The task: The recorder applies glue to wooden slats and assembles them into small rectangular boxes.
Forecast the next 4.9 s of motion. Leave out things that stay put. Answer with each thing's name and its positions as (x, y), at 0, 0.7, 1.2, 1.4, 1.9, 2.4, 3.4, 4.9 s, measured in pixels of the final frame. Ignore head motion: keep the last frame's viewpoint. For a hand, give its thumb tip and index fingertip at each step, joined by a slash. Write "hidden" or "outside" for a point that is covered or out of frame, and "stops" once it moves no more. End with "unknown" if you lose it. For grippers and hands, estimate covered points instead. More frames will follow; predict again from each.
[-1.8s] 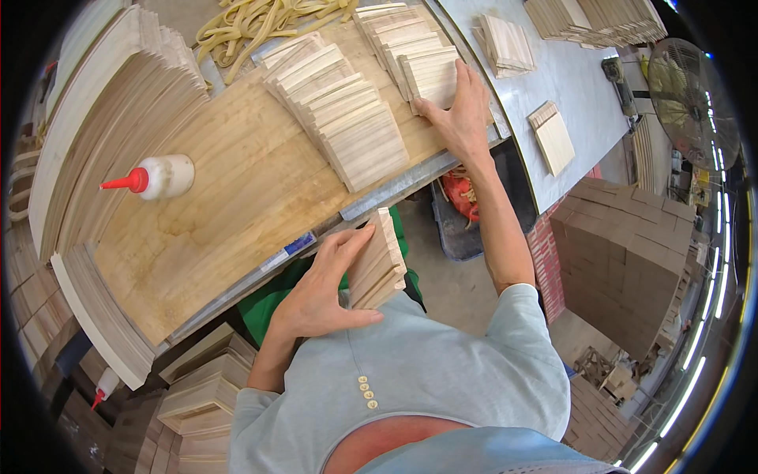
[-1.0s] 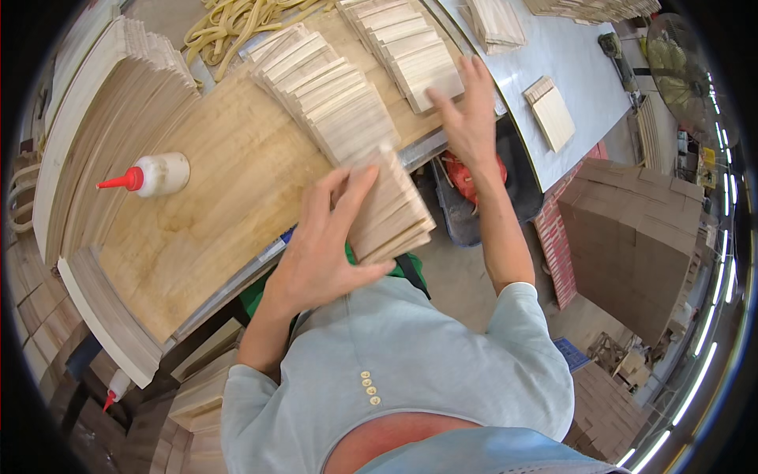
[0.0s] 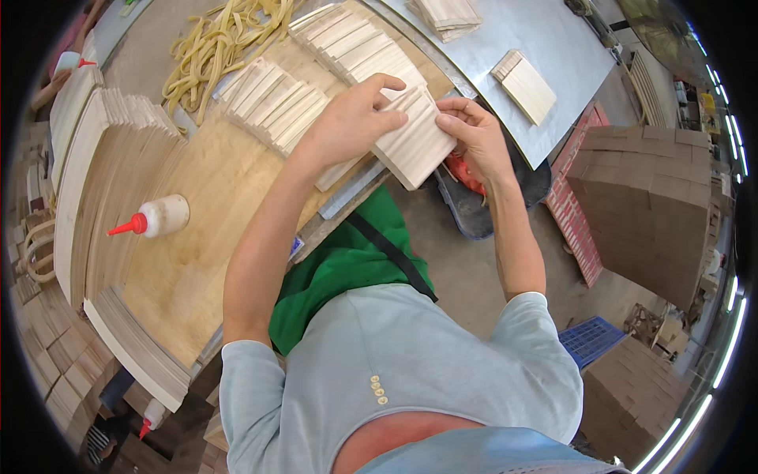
bundle of pale wooden slats: (415, 136) (404, 94) (409, 103) (394, 104) stops
small stack of cream wooden slats: (525, 88) (525, 88) (525, 88) (519, 82) (524, 78) (538, 76) (530, 81) (522, 60)
left hand: (401, 121)/(397, 93) (403, 123)/(403, 69) (405, 137)/(414, 81) (416, 142)/(433, 88) (452, 139)/(469, 98) (483, 109)/(492, 72) (499, 76)/(525, 60) (460, 35)/outside
right hand: (439, 118)/(436, 105) (422, 82)/(428, 74) (514, 81)/(536, 65) (516, 107)/(542, 69) (537, 89)/(549, 70) (568, 86)/(561, 77) (539, 95)/(541, 75) (529, 62)/(536, 62)

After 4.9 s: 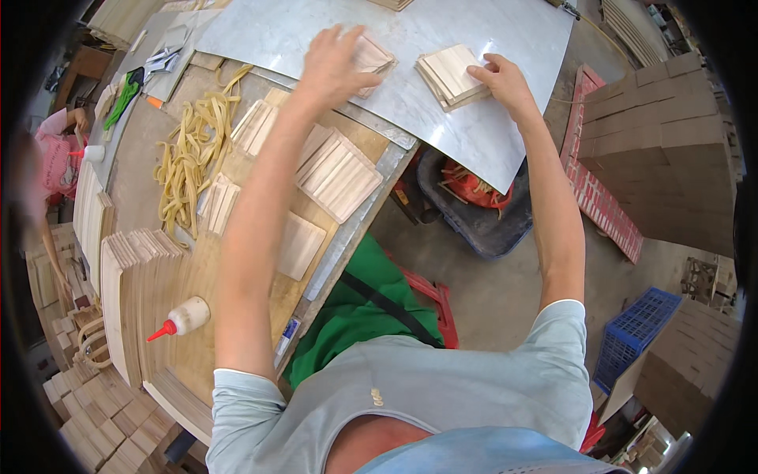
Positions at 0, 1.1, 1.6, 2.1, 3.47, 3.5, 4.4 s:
loose stack of pinkish wooden slats: (368, 59) (355, 54) (397, 43) (426, 37) (392, 90) (391, 91) (458, 52)
left hand: (378, 80)/(368, 27) (344, 71)/(327, 28) (363, 57)/(343, 21) (344, 19)/(338, 16) (364, 66)/(338, 48) (361, 61)/(338, 46) (428, 45)/(407, 65)
right hand: (468, 70)/(481, 63) (406, 53)/(404, 51) (417, 48)/(416, 43) (462, 44)/(456, 35) (425, 83)/(419, 70) (422, 83)/(416, 68) (473, 43)/(468, 51)

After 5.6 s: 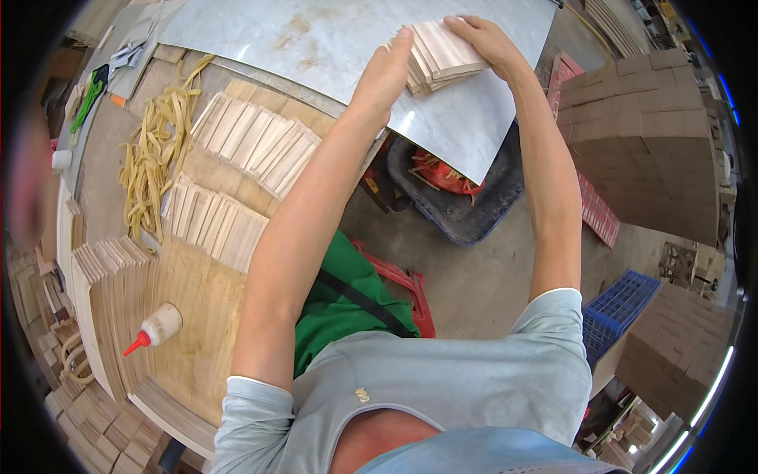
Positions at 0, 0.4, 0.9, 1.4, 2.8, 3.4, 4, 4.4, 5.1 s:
small stack of cream wooden slats: (441, 71) (438, 74) (436, 92) (452, 88) (446, 96) stops
loose stack of pinkish wooden slats: (443, 52) (434, 54) (436, 70) (459, 65) (453, 84) stops
left hand: (407, 32)/(403, 48) (432, 63)/(393, 42) (426, 114)/(401, 48) (444, 60)/(408, 46) (269, 326)/(273, 324) (255, 81)/(242, 49) outside outside outside
right hand: (448, 22)/(450, 25) (440, 42)/(442, 43) (428, 120)/(467, 55) (475, 71)/(457, 82) (297, 290)/(296, 297) (541, 112)/(520, 100) outside outside outside

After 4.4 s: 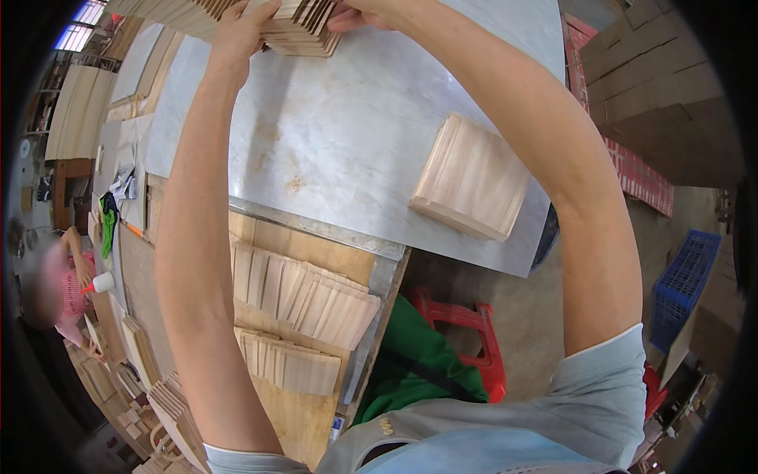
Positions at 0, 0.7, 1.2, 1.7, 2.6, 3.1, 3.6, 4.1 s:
thick stack of notched wooden slats: (301, 14) (210, 70) (252, 160) (502, 33) (500, 88) stops
stack of grooved wooden slats: hidden hidden hidden (303, 40) (303, 40) (309, 28) (259, 50) (303, 366)
left hand: (276, 1)/(247, 7) (173, 109)/(204, 64) (208, 213)/(238, 153) (431, 181)/(408, 115) (337, 58)/(293, 27) (319, 27)/(288, 33) (291, 72)/(255, 65) (379, 383)/(280, 274)
right hand: outside/(324, 1) (240, 36)/(233, 20) (262, 191)/(238, 129) outside outside (318, 17)/(341, 17) (300, 56)/(305, 21) (343, 367)/(334, 179)

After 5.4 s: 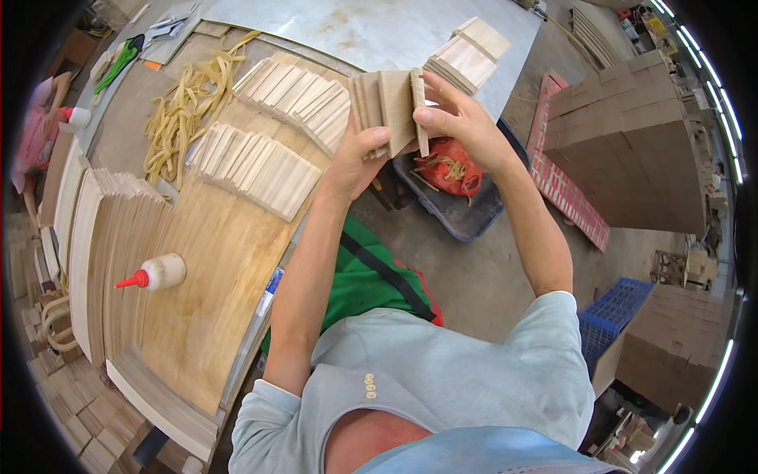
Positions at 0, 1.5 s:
left hand: (386, 128)/(394, 93) (406, 123)/(409, 92)
right hand: (420, 110)/(425, 78) (422, 105)/(432, 61)

